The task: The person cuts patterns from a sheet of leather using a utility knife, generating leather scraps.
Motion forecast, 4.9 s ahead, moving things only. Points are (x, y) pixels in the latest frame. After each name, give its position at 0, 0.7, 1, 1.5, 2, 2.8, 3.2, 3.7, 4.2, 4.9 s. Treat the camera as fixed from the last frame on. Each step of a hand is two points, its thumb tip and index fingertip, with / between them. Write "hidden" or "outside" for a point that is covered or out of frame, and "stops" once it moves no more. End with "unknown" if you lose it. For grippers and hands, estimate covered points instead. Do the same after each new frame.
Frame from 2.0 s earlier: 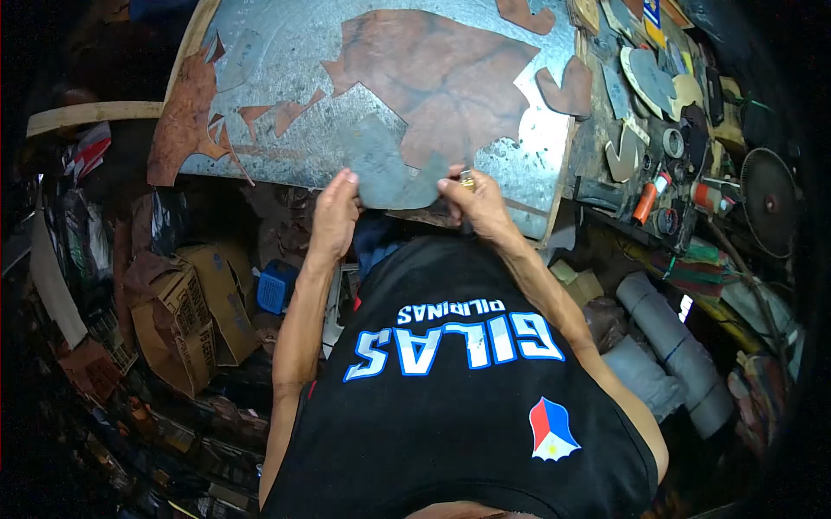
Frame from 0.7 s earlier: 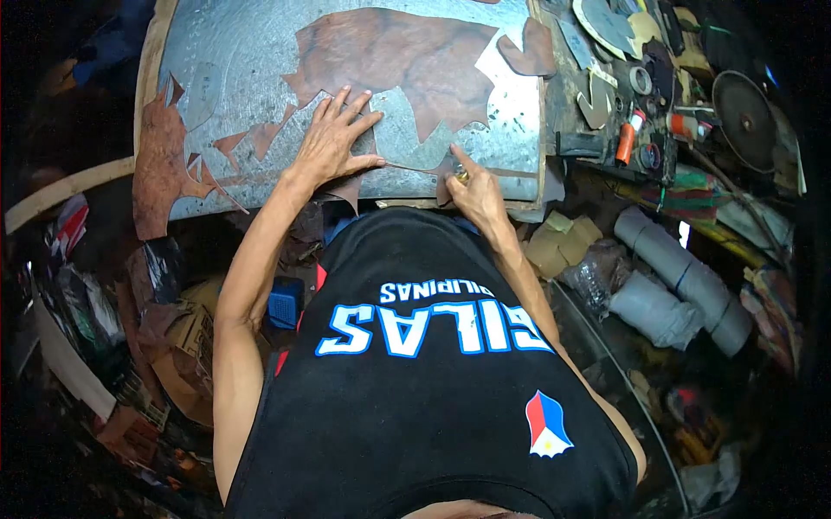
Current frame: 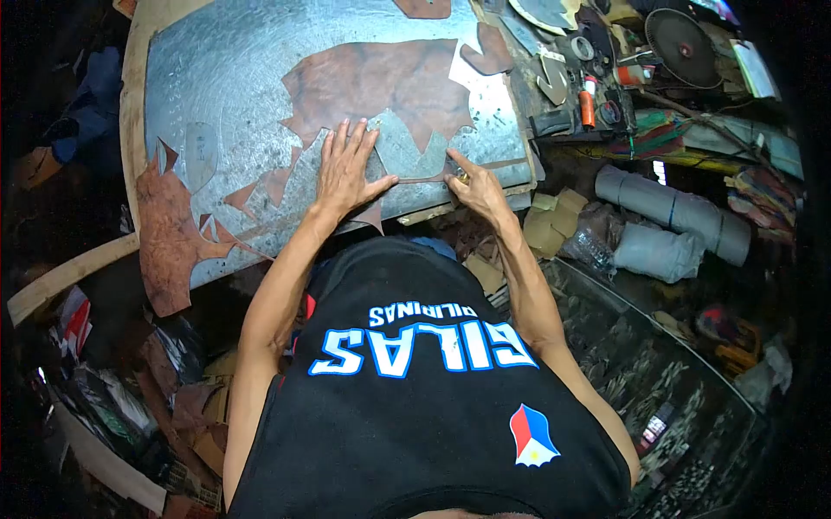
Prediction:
V-shaped metal pattern template: (408, 156) (414, 136) (414, 136) (417, 140) (416, 140) (419, 142) (418, 151) (414, 166) (425, 130) (409, 139)
utility knife: (462, 176) (465, 124) (464, 124) (463, 125) (463, 127) (465, 123) (458, 118) (464, 159) (474, 149) (457, 160)
left hand: (392, 178)/(376, 129) (407, 168)/(374, 133) stops
right hand: (452, 178)/(452, 148) (454, 132)/(447, 108) (453, 131)/(444, 106) (455, 133)/(446, 109) (458, 135)/(448, 110) (459, 133)/(447, 109) (456, 127)/(436, 110) (454, 168)/(444, 138) (455, 152)/(456, 152) (442, 159)/(441, 161)

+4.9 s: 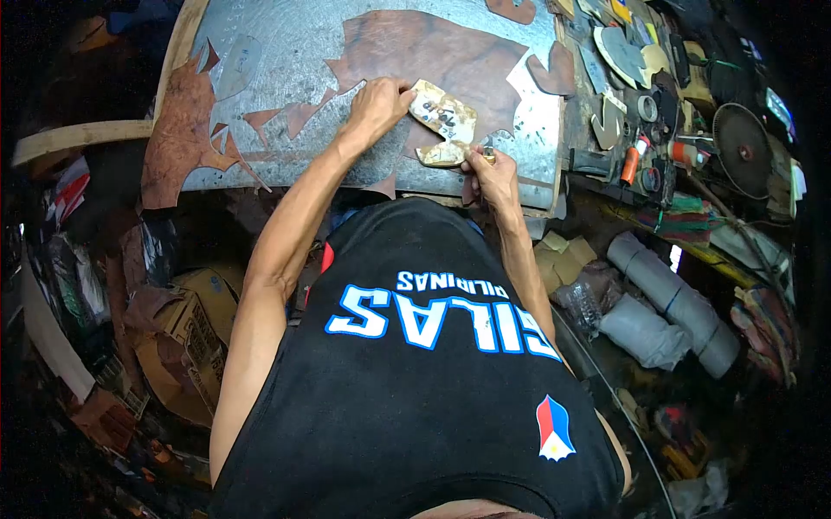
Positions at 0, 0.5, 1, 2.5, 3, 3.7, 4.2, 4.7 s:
V-shaped metal pattern template: (445, 121) (443, 123) (438, 118) (487, 148) (484, 143) (503, 89) (498, 61) (501, 77)
large brown leather sheet: (431, 60) (431, 60) (431, 60) (430, 71) (380, 84) stops
utility knife: (484, 158) (485, 149) (469, 139) (501, 207) (503, 206) (529, 147) (518, 120) (516, 139)
left hand: (413, 94)/(407, 85) (429, 155)/(416, 111) (429, 168)/(421, 124) (421, 155)/(420, 156) (298, 120)/(295, 124) (298, 90)/(294, 101) (298, 87)/(300, 97) (303, 83)/(299, 81)
right hand: (470, 152)/(468, 154) (474, 153)/(477, 131) (454, 141)/(464, 108) (505, 172)/(514, 170) (503, 169)/(508, 168) (533, 113)/(539, 117) (523, 89)/(529, 93) (525, 107)/(531, 110)

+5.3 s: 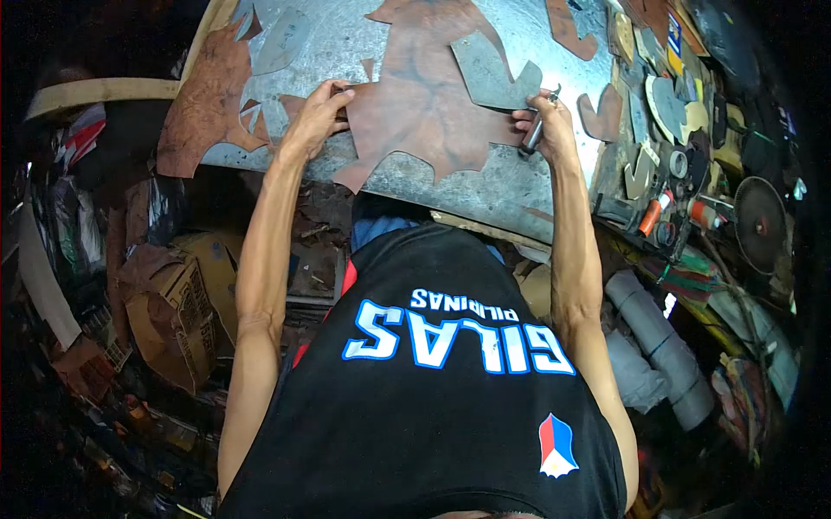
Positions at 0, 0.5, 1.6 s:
V-shaped metal pattern template: (491, 78) (533, 95) (492, 49)
large brown leather sheet: (426, 93) (478, 101) (438, 106)
utility knife: (536, 127) (574, 144) (535, 95)
left hand: (351, 92)/(352, 89) (393, 89)/(391, 85) (390, 173)/(391, 134)
right hand: (531, 98)/(534, 94) (570, 113)/(571, 110) (527, 62)/(526, 60)

